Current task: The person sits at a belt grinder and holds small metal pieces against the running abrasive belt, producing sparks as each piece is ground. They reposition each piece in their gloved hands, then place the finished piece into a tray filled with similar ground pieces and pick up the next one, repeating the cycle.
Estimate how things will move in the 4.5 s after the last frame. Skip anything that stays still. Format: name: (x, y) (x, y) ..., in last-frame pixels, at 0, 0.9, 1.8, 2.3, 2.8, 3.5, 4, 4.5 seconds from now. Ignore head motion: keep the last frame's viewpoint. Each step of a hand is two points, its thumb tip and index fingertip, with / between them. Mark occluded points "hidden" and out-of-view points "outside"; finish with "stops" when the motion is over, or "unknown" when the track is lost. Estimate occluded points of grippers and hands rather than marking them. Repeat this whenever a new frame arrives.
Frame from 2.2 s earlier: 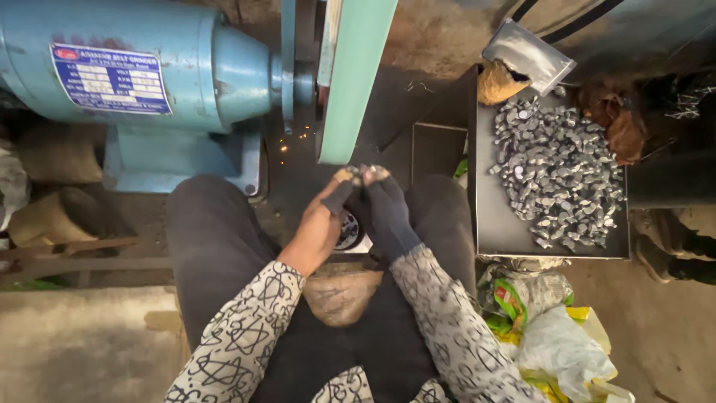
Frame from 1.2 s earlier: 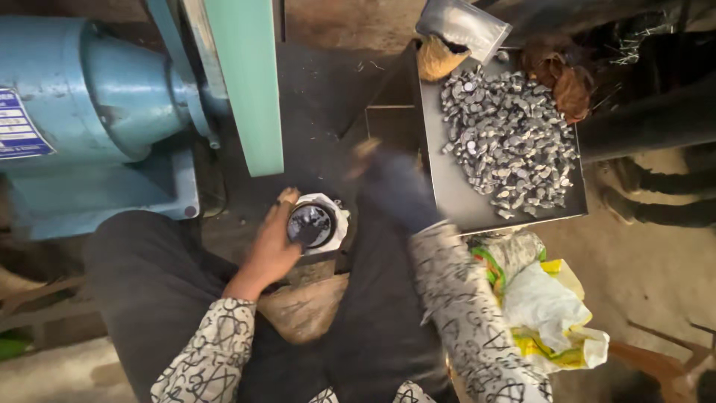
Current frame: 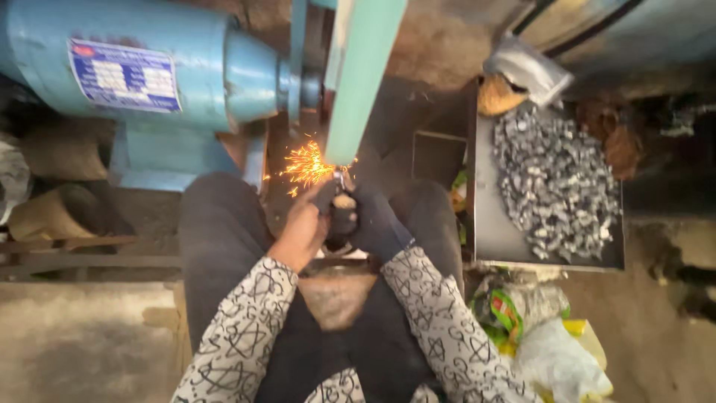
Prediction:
small metal piece: (339, 176) (349, 172) (353, 172) (339, 174) hidden hidden hidden hidden
small metal piece: hidden hidden hidden hidden hidden (336, 204) (337, 177) (336, 186)
left hand: (330, 184)/(342, 173) (345, 196)/(352, 176) (339, 184)/(350, 174) (334, 182)/(341, 177) (330, 244)/(336, 200) (324, 200)/(329, 183) (328, 182)/(342, 178) (328, 192)/(336, 182)
right hand: (341, 176)/(339, 185) (355, 174)/(353, 178) (361, 166)/(354, 170) (343, 191)/(344, 200) (430, 186)/(435, 165) (333, 217)/(336, 216) (343, 180)/(338, 190) (343, 195)/(340, 196)

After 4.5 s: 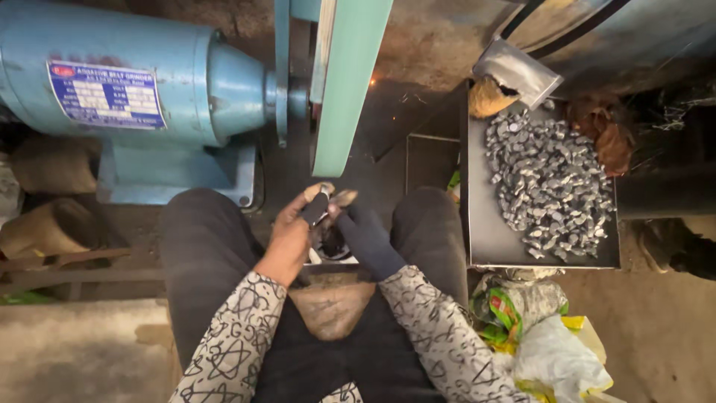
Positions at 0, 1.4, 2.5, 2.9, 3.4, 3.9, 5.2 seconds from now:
small metal piece: (328, 194) (343, 181) hidden hidden hidden hidden hidden
small metal piece: hidden hidden hidden hidden (323, 216) (330, 189) (345, 199)
left hand: (320, 200)/(328, 189) (337, 190)/(349, 176) (336, 266)/(349, 231) (340, 234)/(351, 200) (316, 200)/(322, 196) (321, 195)/(333, 186) (339, 203)/(346, 190)
right hand: (335, 203)/(332, 203) (355, 174)/(349, 174) (488, 180)/(490, 176) (393, 200)/(392, 185) (332, 223)/(325, 232) (336, 199)/(329, 209) (354, 194)/(342, 201)

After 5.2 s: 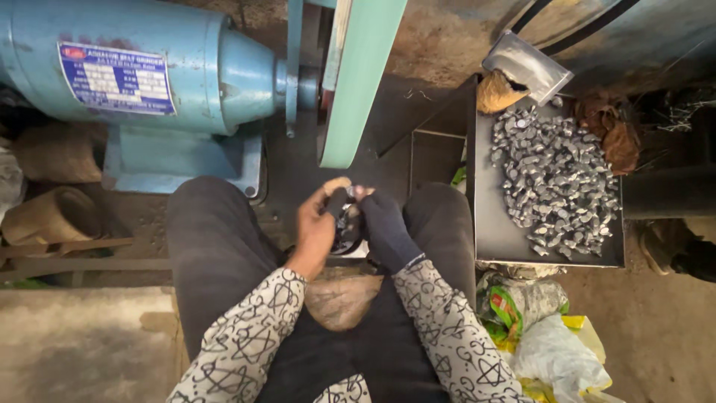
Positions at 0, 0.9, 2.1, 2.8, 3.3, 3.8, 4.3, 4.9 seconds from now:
small metal piece: hidden hidden hidden (339, 180) (341, 189) (355, 173) (337, 190) (341, 190)
left hand: (345, 196)/(351, 183) (335, 211)/(343, 182) (337, 218)/(350, 195) (329, 186)/(343, 178) (324, 198)/(332, 188) (352, 194)/(358, 173) (324, 184)/(333, 177) (340, 195)/(344, 180)
right hand: (360, 187)/(348, 194) (349, 205)/(344, 207) (415, 175)/(410, 173) (346, 180)/(337, 186) (341, 209)/(342, 196) (363, 174)/(356, 178) (339, 197)/(343, 188) (349, 204)/(345, 206)

